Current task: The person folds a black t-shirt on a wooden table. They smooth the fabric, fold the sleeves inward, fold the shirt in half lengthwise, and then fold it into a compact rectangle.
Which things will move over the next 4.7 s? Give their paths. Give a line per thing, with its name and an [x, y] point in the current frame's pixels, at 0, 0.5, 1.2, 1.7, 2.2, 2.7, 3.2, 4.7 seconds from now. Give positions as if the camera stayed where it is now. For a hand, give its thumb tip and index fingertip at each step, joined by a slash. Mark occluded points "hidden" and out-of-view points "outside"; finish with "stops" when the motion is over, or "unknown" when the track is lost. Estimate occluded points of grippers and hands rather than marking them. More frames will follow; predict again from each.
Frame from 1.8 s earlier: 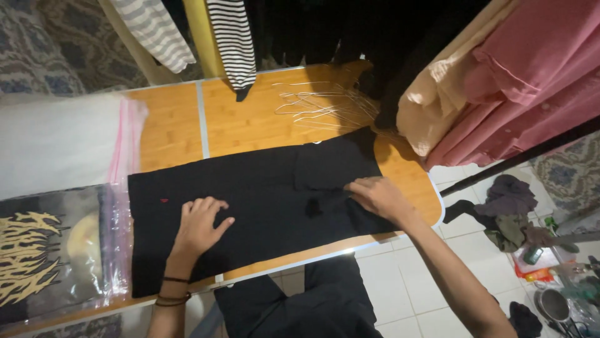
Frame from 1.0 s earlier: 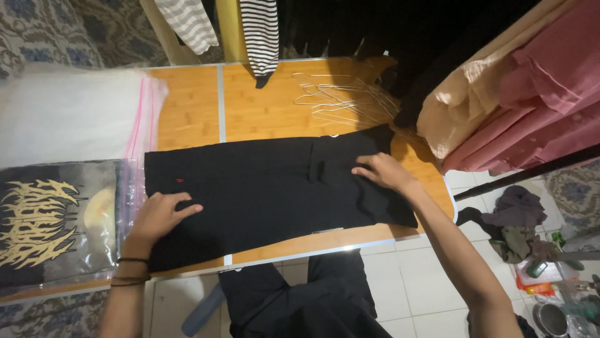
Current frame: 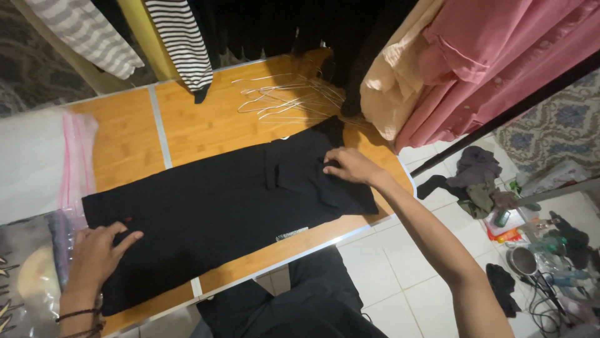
left hand: [139, 235]/[122, 230] [133, 239]/[124, 230] [134, 230]/[112, 211] [160, 257]/[129, 246] [160, 259]/[128, 246] [156, 263]/[126, 248] [156, 264]/[127, 247] [243, 199]/[230, 172]
right hand: [325, 172]/[327, 164] [325, 177]/[325, 167] [332, 156]/[338, 140] [365, 187]/[367, 186] [373, 187]/[373, 184] [373, 191]/[378, 187] [370, 196]/[372, 188] [294, 185]/[294, 164]

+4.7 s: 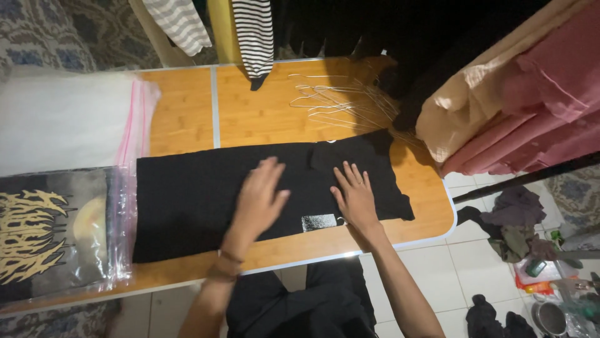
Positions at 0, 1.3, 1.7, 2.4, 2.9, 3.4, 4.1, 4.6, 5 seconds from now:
left hand: [284, 191]/[277, 163] [325, 169]/[329, 164] [317, 203]/[320, 195] [330, 186]/[326, 161] [322, 187]/[318, 167] [319, 179]/[305, 162] [312, 172]/[301, 162] [338, 182]/[337, 163] [335, 184]/[333, 163]
right hand: [333, 188]/[337, 168] [361, 183]/[361, 174] [352, 211]/[356, 204] [353, 184]/[373, 165] [380, 192]/[388, 183] [368, 195]/[379, 185] [369, 193]/[377, 180] [346, 185]/[358, 166] [340, 187]/[354, 166]

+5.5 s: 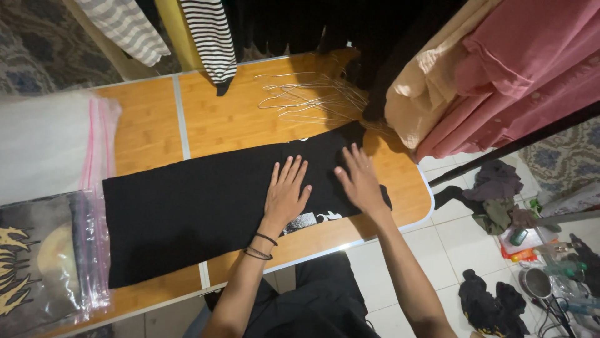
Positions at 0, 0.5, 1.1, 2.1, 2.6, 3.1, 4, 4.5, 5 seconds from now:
black t-shirt: [244, 198] [244, 198] [244, 198] [247, 200] [249, 201] [254, 198] [261, 200] [270, 198] [271, 198]
left hand: [310, 186]/[304, 161] [294, 201]/[280, 173] [226, 241]/[209, 217] [135, 242]/[106, 248] [133, 232]/[109, 234] [136, 229]/[108, 236] [170, 247]/[154, 225] [188, 269]/[182, 248] [191, 266]/[185, 247]
right hand: [338, 170]/[344, 151] [330, 180]/[340, 158] [316, 190]/[322, 167] [318, 213]/[319, 188] [315, 214]/[319, 190] [190, 216]/[191, 195] [147, 207]/[164, 196] [169, 201]/[180, 191] [173, 199]/[179, 166]

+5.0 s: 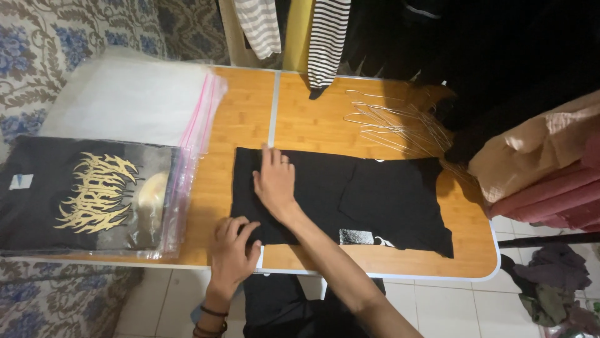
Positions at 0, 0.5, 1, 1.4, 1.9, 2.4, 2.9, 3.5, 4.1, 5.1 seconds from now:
black t-shirt: [337, 200] [338, 200] [338, 200] [338, 199] [309, 202] [313, 199] [330, 193] [331, 196] [332, 199] [336, 200]
left hand: [255, 239]/[253, 221] [257, 231]/[245, 210] [237, 231]/[222, 218] [239, 235]/[231, 233] [204, 240]/[197, 236] [261, 233]/[256, 224] [379, 230]/[385, 221] [384, 241]/[390, 233] [383, 250]/[391, 244] [312, 214]/[298, 187]
right hand: [254, 175]/[267, 147] [228, 185]/[241, 159] [230, 184]/[237, 160] [226, 190]/[235, 175] [206, 184]/[198, 179] [258, 150]/[246, 145] [370, 167]/[363, 165] [377, 181]/[375, 180] [376, 168]/[382, 170] [362, 170]/[369, 150]

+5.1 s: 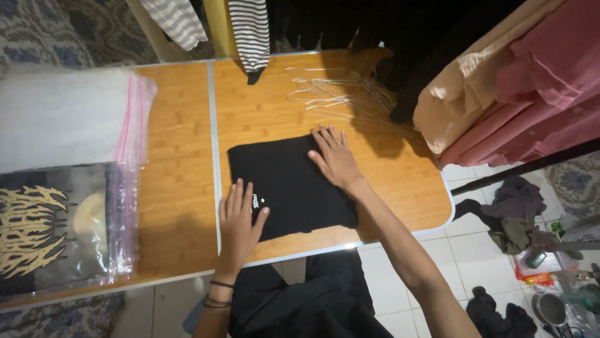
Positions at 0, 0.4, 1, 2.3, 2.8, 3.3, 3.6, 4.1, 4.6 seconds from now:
left hand: [266, 207]/[248, 183] [265, 184]/[249, 163] [305, 235]/[300, 206] [290, 237]/[295, 230] [294, 238]/[297, 232] [293, 238]/[295, 233] [285, 241]/[289, 237] [288, 244]/[290, 240] [298, 242]/[301, 236]
right hand: [310, 152]/[315, 131] [301, 169]/[310, 145] [307, 231]/[303, 198] [317, 236]/[314, 228] [313, 233]/[314, 227] [317, 234]/[315, 228] [317, 236]/[316, 231] [311, 235]/[317, 232] [311, 233]/[318, 229]

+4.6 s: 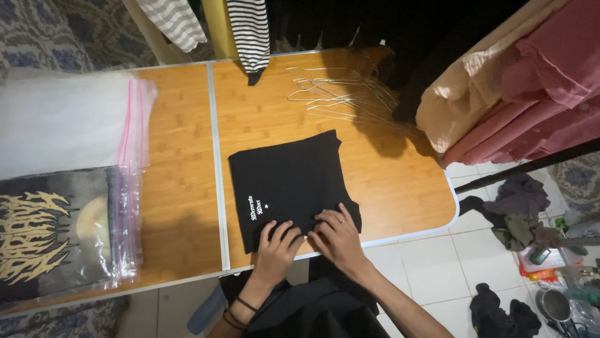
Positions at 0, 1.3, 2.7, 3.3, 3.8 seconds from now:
left hand: [298, 244]/[301, 238] [289, 249]/[284, 220] [271, 154]/[264, 142] [246, 170]/[236, 160] [265, 174]/[258, 162]
right hand: [311, 235]/[318, 231] [325, 237]/[324, 208] [313, 238]/[315, 221] [293, 262]/[292, 242] [250, 227]/[282, 177]

